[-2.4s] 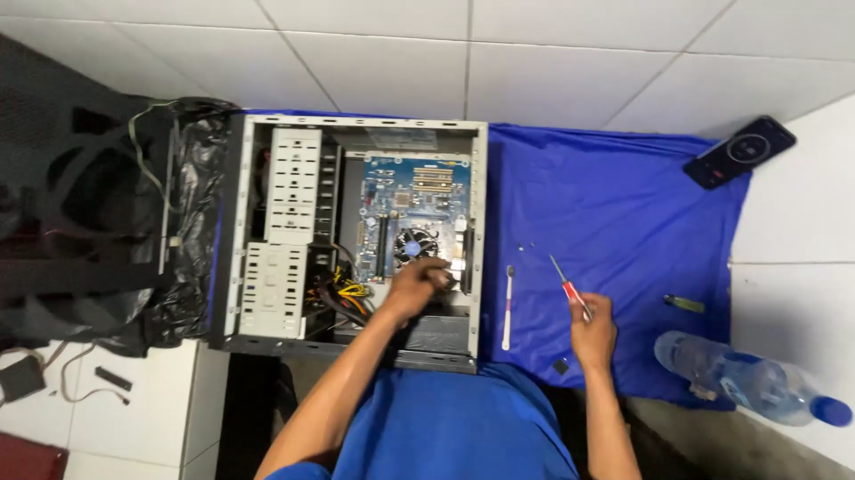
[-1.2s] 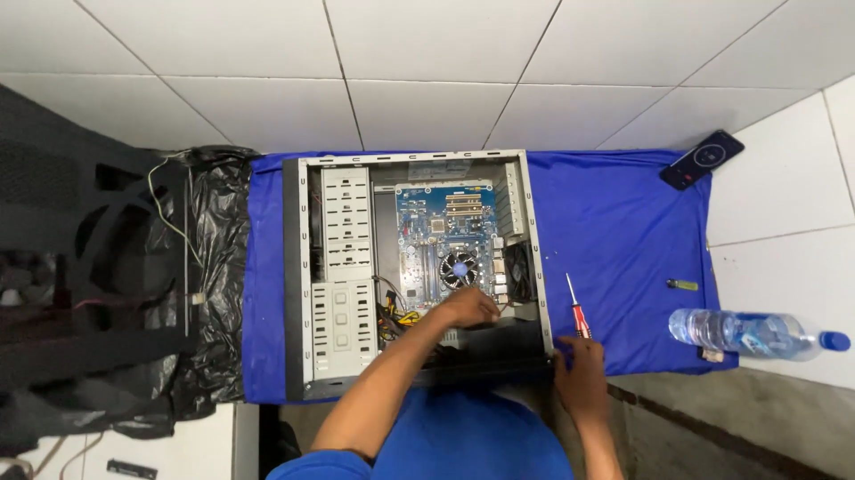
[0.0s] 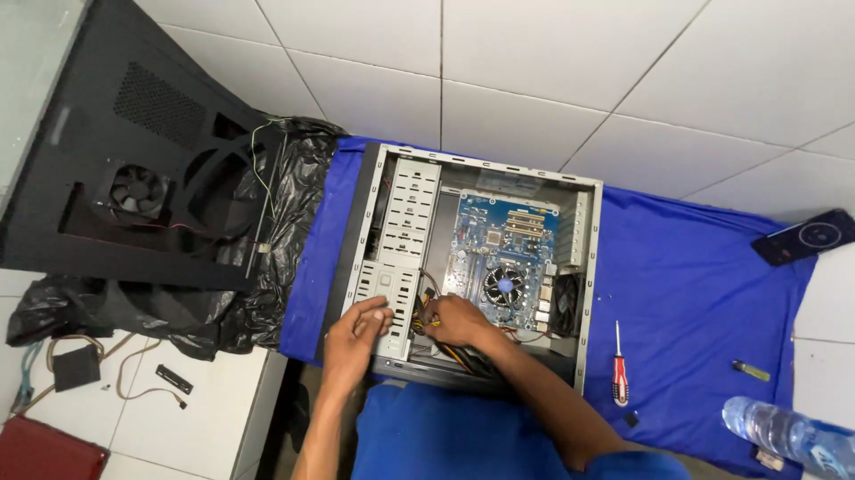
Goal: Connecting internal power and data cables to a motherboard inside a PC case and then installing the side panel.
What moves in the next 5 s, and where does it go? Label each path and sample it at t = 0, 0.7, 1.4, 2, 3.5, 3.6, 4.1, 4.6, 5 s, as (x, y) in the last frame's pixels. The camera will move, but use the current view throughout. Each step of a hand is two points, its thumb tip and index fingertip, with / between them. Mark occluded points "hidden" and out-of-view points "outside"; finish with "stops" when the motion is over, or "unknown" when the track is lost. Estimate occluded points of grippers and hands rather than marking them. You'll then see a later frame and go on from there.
black sleeved power cable: (454, 355) (457, 357) (480, 307) (527, 317) (531, 316) (529, 317) (533, 321) (543, 318) (522, 300)
yellow and black wire bundle: (425, 324) (432, 321) (462, 311) (460, 357) (446, 349) (446, 351) (441, 351) (429, 333) (430, 335)
thin connector wires: hidden hidden hidden hidden hidden hidden (421, 280) (440, 278) (441, 264)
left hand: (378, 314)/(384, 299) (423, 311)/(419, 301) (455, 323)/(463, 287) (443, 315)/(452, 297) (440, 298)/(446, 284) (442, 304)/(443, 285) (438, 307)/(429, 301) (426, 294)/(431, 282) (431, 258)/(439, 257)
right hand: (424, 332)/(427, 322) (433, 321)/(434, 315) (475, 361)/(467, 335) (557, 286)/(540, 270) (569, 290)/(549, 282) (568, 289)/(549, 281) (573, 293)/(553, 284) (577, 299)/(567, 290) (562, 289)/(555, 279)

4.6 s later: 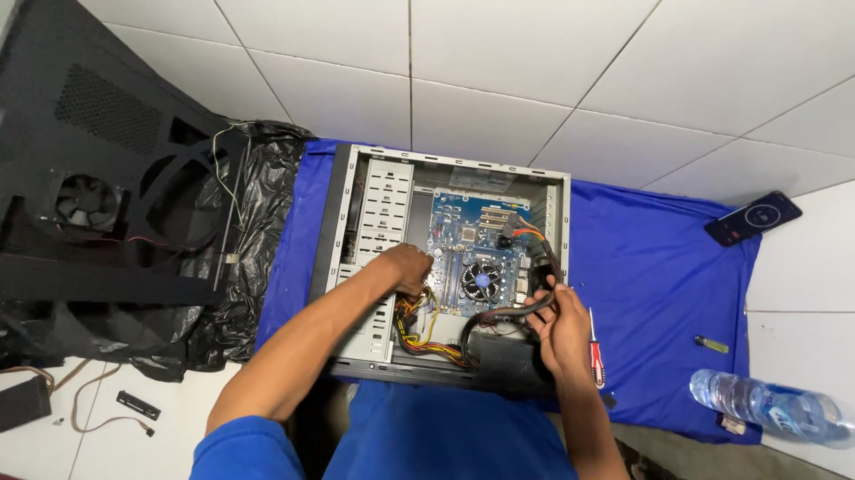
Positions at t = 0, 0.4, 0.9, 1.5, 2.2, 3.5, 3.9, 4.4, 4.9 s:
black sleeved power cable: (537, 304) (516, 290) (456, 296) stops
yellow and black wire bundle: (414, 333) (416, 335) (415, 336) (444, 354) (440, 358) (445, 358) (420, 347) stops
thin connector wires: (422, 277) (423, 263) (424, 261) (423, 274) (428, 267) (436, 293) (430, 291) (436, 297) (406, 282)
left hand: (409, 294)/(413, 281) (413, 257)/(420, 255) (416, 257)/(421, 259) (424, 324)/(415, 293) (418, 326)/(414, 316) (437, 328)/(448, 323) (437, 291)/(447, 305) (423, 277)/(434, 276) (381, 270)/(399, 261)
right hand: (558, 288)/(548, 279) (544, 279)/(535, 270) (421, 297)/(433, 260) (424, 279)/(420, 279) (441, 262)/(433, 258) (429, 270)/(416, 257) (442, 307)/(427, 296) (471, 325)/(461, 305) (472, 307)/(465, 299)

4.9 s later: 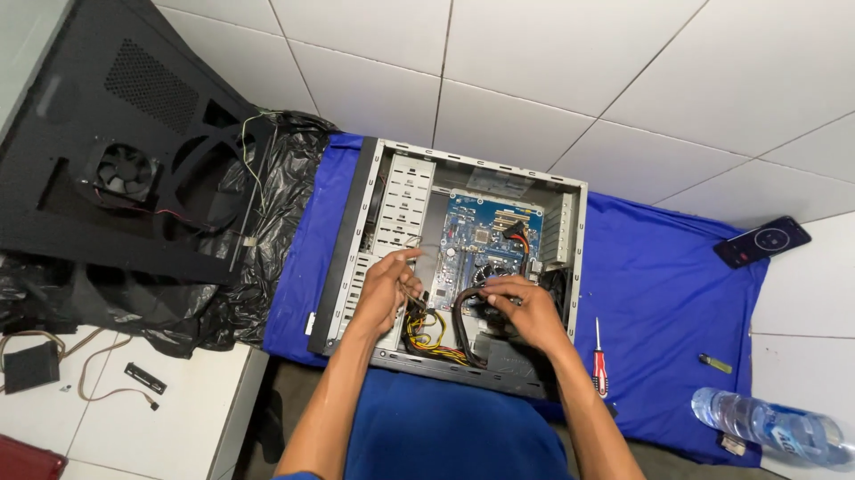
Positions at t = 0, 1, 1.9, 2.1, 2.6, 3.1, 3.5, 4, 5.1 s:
thin connector wires: (425, 272) (429, 250) (430, 247) (429, 247) (428, 247) (428, 245) (427, 245) (430, 247) (444, 287)
left hand: (402, 258)/(420, 251) (403, 266)/(419, 271) (402, 264)/(417, 267) (402, 262)/(416, 267) (401, 261)/(415, 266) (402, 262)/(416, 266) (401, 262)/(417, 267) (404, 262)/(418, 267) (442, 246)/(456, 241)
right hand: (488, 300)/(482, 293) (455, 211)/(453, 209) (459, 214)/(451, 212) (456, 212)/(451, 211) (458, 213)/(452, 211) (459, 214)/(460, 199) (459, 212)/(460, 200) (461, 221)/(452, 200) (459, 317)/(452, 300)

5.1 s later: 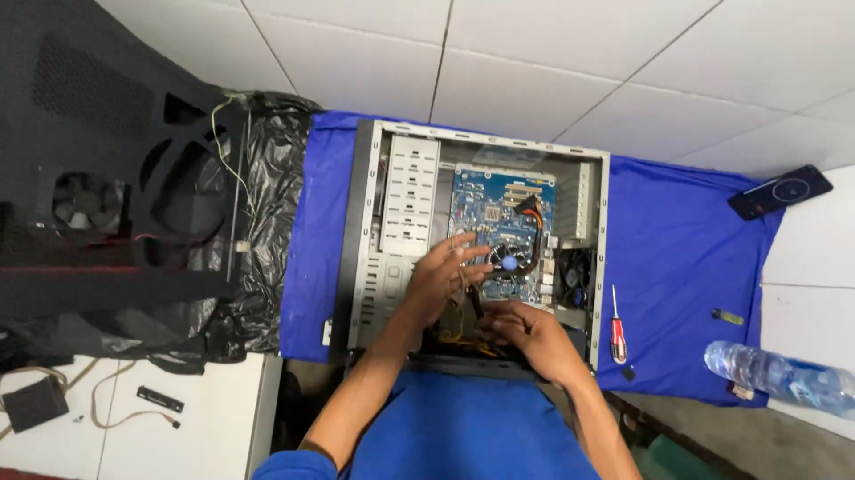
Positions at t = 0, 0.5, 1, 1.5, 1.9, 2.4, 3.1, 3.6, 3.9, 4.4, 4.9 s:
thin connector wires: (468, 291) (463, 297) (465, 257) (462, 251) (462, 248) (460, 249) (460, 250) (458, 249) (465, 254) (474, 291) (475, 288)
left hand: (462, 246)/(473, 235) (454, 276)/(454, 267) (457, 300)/(465, 297) (462, 302)/(471, 301) (461, 301)/(471, 301) (459, 300)/(470, 299) (461, 301)/(470, 301) (463, 303)/(471, 303) (457, 292)/(474, 296) (477, 246)/(492, 236) (478, 249)/(490, 235)
right hand: (489, 324)/(479, 304) (491, 321)/(486, 316) (476, 221)/(479, 213) (470, 199)/(461, 194) (462, 195)/(464, 196) (460, 195)/(465, 200) (456, 192)/(464, 199) (459, 195)/(455, 195) (467, 218)/(470, 210) (476, 303)/(473, 293) (471, 300)/(471, 295)

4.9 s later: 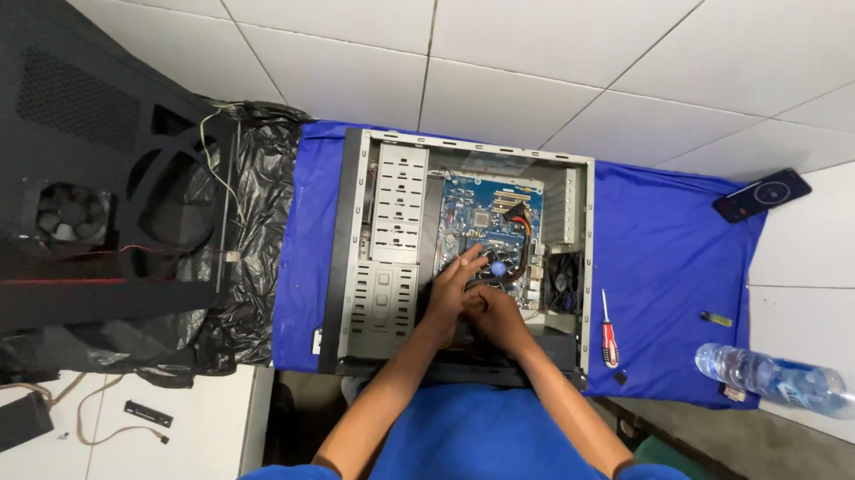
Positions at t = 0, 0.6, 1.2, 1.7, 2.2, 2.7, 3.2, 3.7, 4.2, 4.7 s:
thin connector wires: (465, 296) (460, 272) (456, 256) (452, 255) (451, 258) (457, 258) (432, 263) (418, 252) stops
left hand: (466, 257)/(478, 243) (455, 250)/(437, 239) (457, 294)/(446, 272) (449, 291)/(437, 270) (456, 295)/(438, 273) (454, 287)/(445, 274) (455, 281)/(429, 263) (453, 264)/(433, 256) (440, 265)/(432, 261) (439, 268)/(435, 258)
right hand: (461, 308)/(462, 302) (469, 276)/(467, 269) (456, 216)/(458, 211) (446, 207)/(451, 207) (442, 207)/(449, 209) (461, 213)/(462, 208) (517, 289)/(514, 287) (514, 284)/(512, 292) (496, 286)/(501, 282) (532, 253)/(533, 246)

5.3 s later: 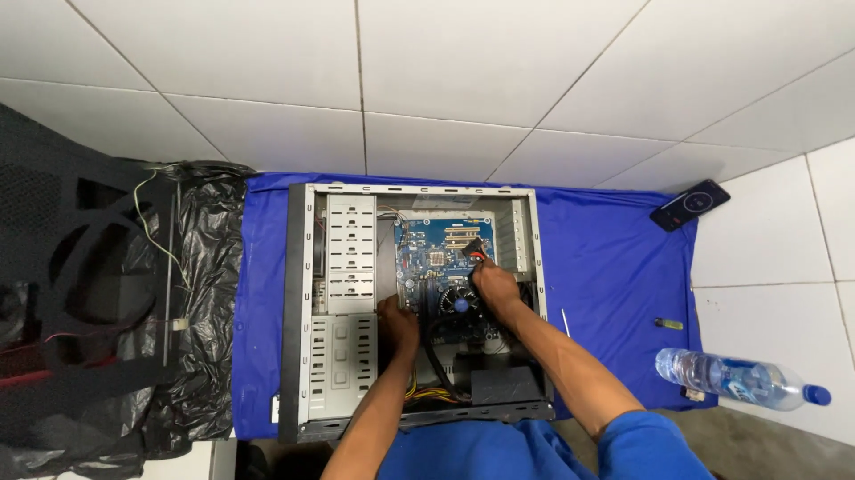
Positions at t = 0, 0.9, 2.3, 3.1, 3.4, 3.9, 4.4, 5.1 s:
red-handled screwdriver: (565, 324) (565, 324) (565, 324) (565, 324) (565, 324) (565, 324) (565, 324) (615, 331)
right hand: (489, 277)/(487, 275) (472, 238)/(456, 216) (461, 306)/(448, 288) (448, 227)/(447, 217) (455, 244)/(449, 213) (510, 352)/(499, 343) (539, 365)/(552, 352) (618, 350)/(629, 334)

